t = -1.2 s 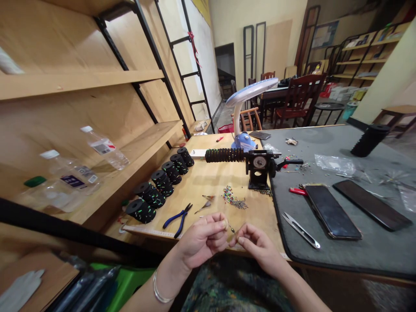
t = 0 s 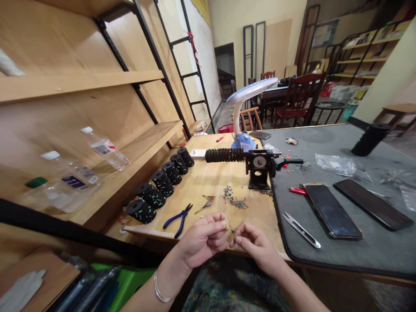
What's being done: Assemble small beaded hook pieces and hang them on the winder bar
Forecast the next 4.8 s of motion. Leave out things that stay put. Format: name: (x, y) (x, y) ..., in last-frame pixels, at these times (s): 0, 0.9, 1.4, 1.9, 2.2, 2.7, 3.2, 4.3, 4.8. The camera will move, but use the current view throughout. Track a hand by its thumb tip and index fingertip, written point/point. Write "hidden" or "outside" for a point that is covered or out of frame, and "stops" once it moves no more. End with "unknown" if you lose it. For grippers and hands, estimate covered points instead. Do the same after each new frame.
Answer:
left hand: (229, 223)/(221, 228) (231, 225)/(224, 228) (229, 224)/(222, 229) (232, 224)/(227, 230) (231, 225)/(226, 230) (230, 223)/(223, 227) (236, 226)/(228, 232) stops
right hand: (235, 235)/(237, 242) (235, 233)/(236, 238) (235, 235)/(237, 240) (236, 233)/(232, 233) (235, 231)/(234, 236) (235, 232)/(237, 241) (238, 230)/(235, 233) (238, 230)/(236, 232) (235, 227)/(238, 235)

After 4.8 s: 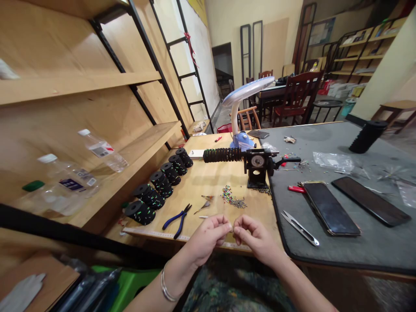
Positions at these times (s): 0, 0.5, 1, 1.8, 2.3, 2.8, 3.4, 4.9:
small beaded hook piece on line: (232, 230) (231, 230) (237, 227) (248, 239) (238, 205) (219, 192) (226, 185) (221, 171)
left hand: (235, 225)/(227, 230) (232, 224)/(225, 227) (225, 229)/(222, 234) (222, 244)/(223, 251) (226, 273)/(229, 283) (217, 237)/(216, 243) (223, 175)/(228, 185) (220, 164)/(222, 174)
right hand: (233, 226)/(236, 234) (234, 227)/(236, 234) (241, 228)/(239, 230) (251, 238)/(249, 242) (239, 209)/(238, 206) (219, 182)/(220, 190) (293, 169)/(290, 156) (298, 168)/(296, 168)

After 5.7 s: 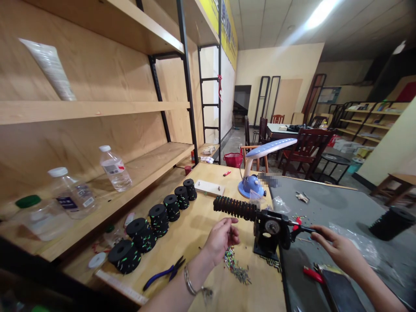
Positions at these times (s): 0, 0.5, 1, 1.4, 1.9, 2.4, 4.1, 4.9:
left hand: (233, 217)/(236, 222) (234, 221)/(233, 218) (235, 219)/(234, 219) (236, 224)/(234, 226) (233, 232)/(229, 241) (234, 224)/(231, 233) (236, 221)/(235, 231) (235, 220)/(232, 231)
right hand: (311, 233)/(308, 230) (311, 232)/(308, 230) (309, 229)/(306, 227) (308, 229)/(305, 227) (306, 225)/(301, 224) (303, 223)/(299, 224) (275, 204)/(274, 201) (218, 196)/(216, 199)

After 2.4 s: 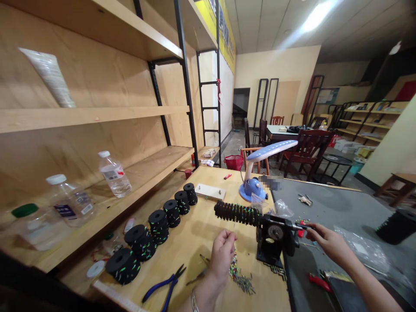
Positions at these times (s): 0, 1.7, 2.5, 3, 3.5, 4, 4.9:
left hand: (236, 230)/(233, 240) (238, 227)/(237, 237) (237, 226)/(234, 237) (238, 229)/(236, 239) (237, 228)/(236, 238) (237, 228)/(236, 237) (237, 221)/(236, 230)
right hand: (307, 227)/(303, 228) (278, 208)/(276, 205) (219, 200)/(217, 204) (288, 224)/(284, 218) (300, 232)/(295, 221) (308, 235)/(299, 224) (302, 240)/(293, 238)

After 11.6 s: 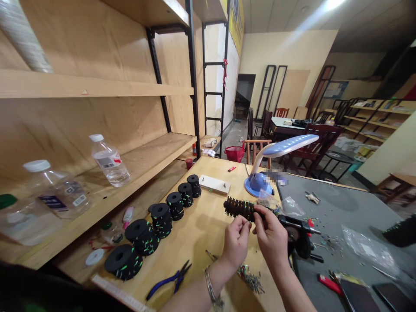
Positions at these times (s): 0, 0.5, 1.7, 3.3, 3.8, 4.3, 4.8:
left hand: (251, 220)/(250, 231) (247, 219)/(246, 229) (259, 231)/(251, 222) outside outside outside outside
right hand: (256, 214)/(253, 207) (253, 210)/(250, 205) (283, 243)/(279, 236) unknown

